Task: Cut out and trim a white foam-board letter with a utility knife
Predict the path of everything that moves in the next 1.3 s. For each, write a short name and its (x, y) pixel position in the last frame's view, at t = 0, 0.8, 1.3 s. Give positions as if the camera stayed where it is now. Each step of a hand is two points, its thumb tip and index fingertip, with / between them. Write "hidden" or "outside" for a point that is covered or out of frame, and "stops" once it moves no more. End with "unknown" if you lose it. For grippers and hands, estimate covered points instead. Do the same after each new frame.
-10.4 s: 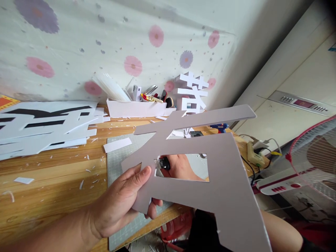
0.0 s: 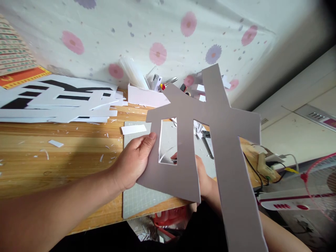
white foam-board letter: (186, 130) (194, 136) (185, 128)
black utility knife: (173, 160) (172, 168) hidden
left hand: (163, 131)/(164, 149) (168, 137)/(160, 157) (164, 133)/(161, 149)
right hand: (172, 175)/(167, 164) (159, 175)/(163, 174) unknown

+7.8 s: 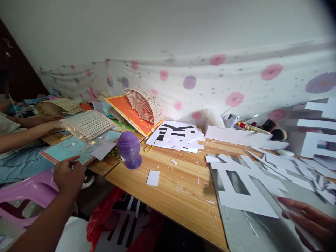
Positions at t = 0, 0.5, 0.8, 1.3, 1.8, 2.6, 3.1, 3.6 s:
white foam-board letter: hidden (272, 168) (272, 160) (232, 135) (237, 139) (272, 152) (250, 170) hidden
black utility knife: hidden (320, 217) (320, 217) (297, 211) (321, 210) (304, 191) (281, 199) (280, 199)
left hand: (81, 155)/(79, 157) (230, 175)/(223, 172) (264, 178)/(255, 177) (239, 158)/(226, 157) (248, 171)/(234, 167) (279, 202)/(274, 191) (251, 169)/(243, 167) unknown

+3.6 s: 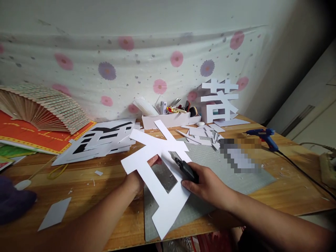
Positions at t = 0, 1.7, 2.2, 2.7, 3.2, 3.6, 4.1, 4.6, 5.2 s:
white foam-board letter: hidden (146, 150) (142, 154) (175, 129) (154, 137) (155, 139) (176, 146) (177, 149) (176, 149)
black utility knife: (186, 169) (213, 161) (211, 161) (226, 155) (209, 167) (211, 176) (191, 173) (191, 177) (190, 175)
right hand: (184, 184)/(182, 178) (197, 160)/(203, 154) (196, 158)/(200, 154) (210, 147)/(218, 147) (194, 166)/(198, 162) (200, 162)/(199, 164) (190, 180)/(199, 184) (189, 176)/(200, 189) (185, 180)/(198, 185)

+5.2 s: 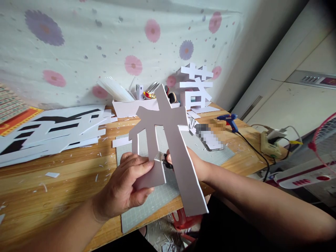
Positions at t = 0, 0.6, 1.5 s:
left hand: (152, 184)/(157, 165) (151, 191)/(156, 168) (149, 194)/(154, 168)
right hand: (162, 167)/(175, 170) (164, 161)/(178, 177) (160, 161)/(173, 173)

